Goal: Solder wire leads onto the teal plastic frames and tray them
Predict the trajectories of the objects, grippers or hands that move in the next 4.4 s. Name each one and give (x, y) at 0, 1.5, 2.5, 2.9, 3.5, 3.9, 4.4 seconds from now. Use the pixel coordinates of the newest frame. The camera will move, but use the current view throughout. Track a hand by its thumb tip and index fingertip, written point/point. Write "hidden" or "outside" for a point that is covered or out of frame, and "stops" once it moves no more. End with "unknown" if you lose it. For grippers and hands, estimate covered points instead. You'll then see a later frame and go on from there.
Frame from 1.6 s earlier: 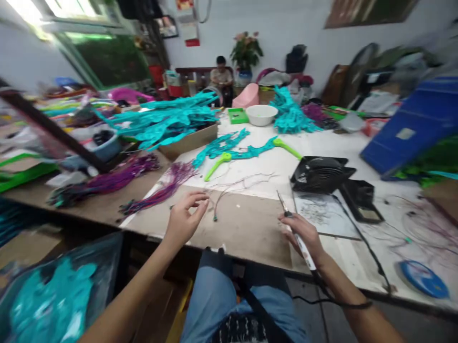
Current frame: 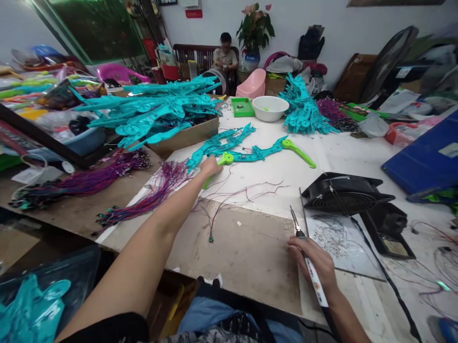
white-handled soldering iron: (310, 265) (343, 301) (321, 293) (304, 285) (279, 268) (286, 273) (284, 273)
teal plastic frame with green arms: (255, 153) (190, 204) (239, 257) (239, 258) (239, 255) (243, 257) (243, 260)
red and blue wire lead harness: (230, 196) (230, 196) (230, 196) (230, 196) (221, 204) stops
left hand: (223, 167)/(215, 160) (147, 255)/(149, 227) (198, 264)/(205, 238) (224, 269)/(220, 245) (220, 238)/(216, 240) (207, 236)/(210, 236) (207, 242)/(213, 233)
right hand: (294, 247)/(289, 244) (314, 266)/(310, 261) (297, 274)/(299, 264) (284, 266)/(284, 257) (260, 260)/(261, 249) (265, 263)/(266, 253) (262, 264)/(267, 254)

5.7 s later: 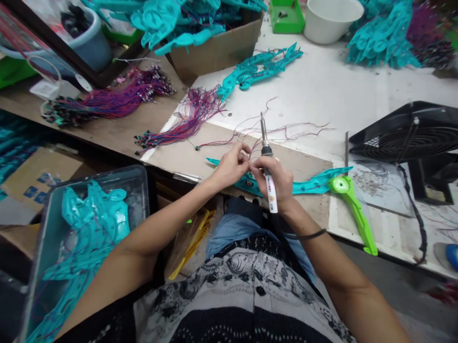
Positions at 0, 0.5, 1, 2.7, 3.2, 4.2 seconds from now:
white-handled soldering iron: (270, 181) (278, 183) (272, 189) (407, 245) (298, 229) (308, 225)
red and blue wire lead harness: (253, 142) (255, 144) (257, 142) (262, 137) (255, 141) (254, 142)
left hand: (250, 165)/(249, 155) (253, 172)/(251, 175) (248, 183)/(245, 186) (245, 178)/(241, 180) stops
right hand: (254, 166)/(253, 162) (259, 172)/(266, 165) (260, 178)/(258, 173) (376, 211)/(371, 201) (274, 210)/(271, 202) (286, 208)/(283, 199)

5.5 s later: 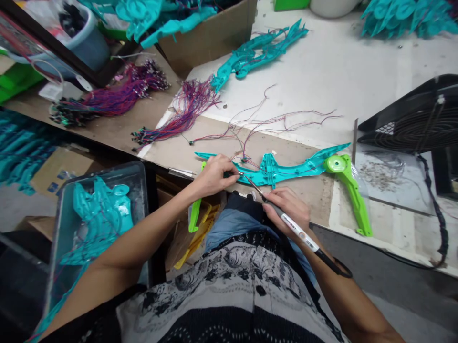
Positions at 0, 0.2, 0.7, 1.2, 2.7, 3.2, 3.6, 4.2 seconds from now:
white-handled soldering iron: (290, 223) (287, 223) (294, 223) (313, 222) (290, 224) (309, 224) stops
right hand: (265, 204)/(262, 196) (262, 204)/(258, 196) (270, 203)/(266, 195) (289, 202)/(288, 193) (267, 205)/(264, 197) (287, 203)/(285, 195) stops

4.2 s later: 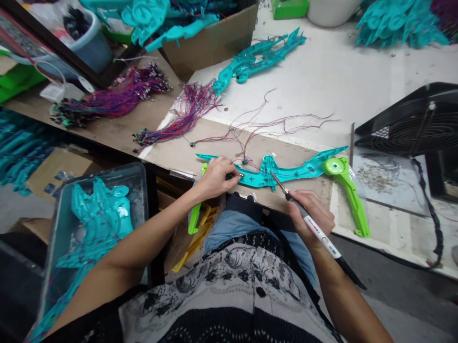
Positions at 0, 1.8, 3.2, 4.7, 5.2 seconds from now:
white-handled soldering iron: (312, 224) hidden outside outside outside
round metal flux tin: hidden hidden (436, 292) (430, 273) (383, 228)
blue tin lid: hidden hidden outside outside (367, 217)
left hand: (238, 177)/(237, 179) (351, 222)/(352, 212) (445, 261)/(439, 277) (452, 257)/(434, 266) (373, 197)/(365, 212)

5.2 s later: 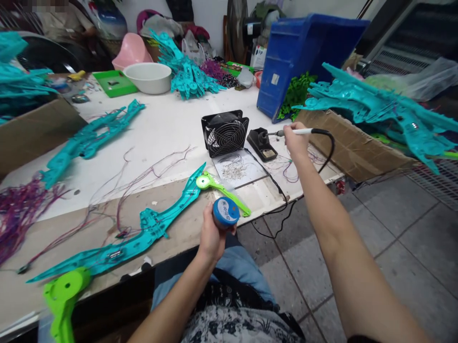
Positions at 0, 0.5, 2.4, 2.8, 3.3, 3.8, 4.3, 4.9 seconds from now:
white-handled soldering iron: (282, 164) (275, 135) stops
red and blue wire lead harness: (125, 191) (125, 191) (125, 191) (125, 191) (125, 191) (125, 191) (124, 200) (125, 199)
round metal flux tin: (223, 218) (220, 208) (233, 220) (216, 214) (218, 216) (172, 249) (124, 275) (120, 280)
blue tin lid: (226, 212) (225, 204) (241, 213) (278, 183) (286, 180) stops
left hand: (214, 198)/(227, 207) (212, 190)/(225, 196) (212, 202)/(229, 213) (205, 194)/(233, 203) (200, 201)/(224, 206) (103, 279)/(118, 269) (118, 261)/(126, 260) (137, 259)/(138, 258)

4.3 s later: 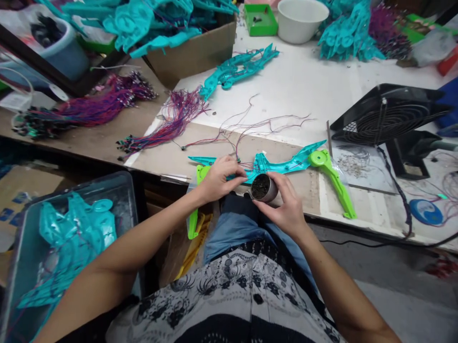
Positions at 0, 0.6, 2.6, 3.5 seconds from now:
white-handled soldering iron: (440, 145) (440, 145) (314, 226) (292, 221)
round metal flux tin: (265, 190) (263, 192) (375, 196) (375, 196)
left hand: (247, 177)/(245, 179) (252, 184)/(250, 184) (232, 176)/(230, 179) (232, 176)/(231, 178)
right hand: (256, 198)/(265, 174) (256, 201)/(266, 177) (295, 207)/(289, 201) (273, 204)/(267, 197)

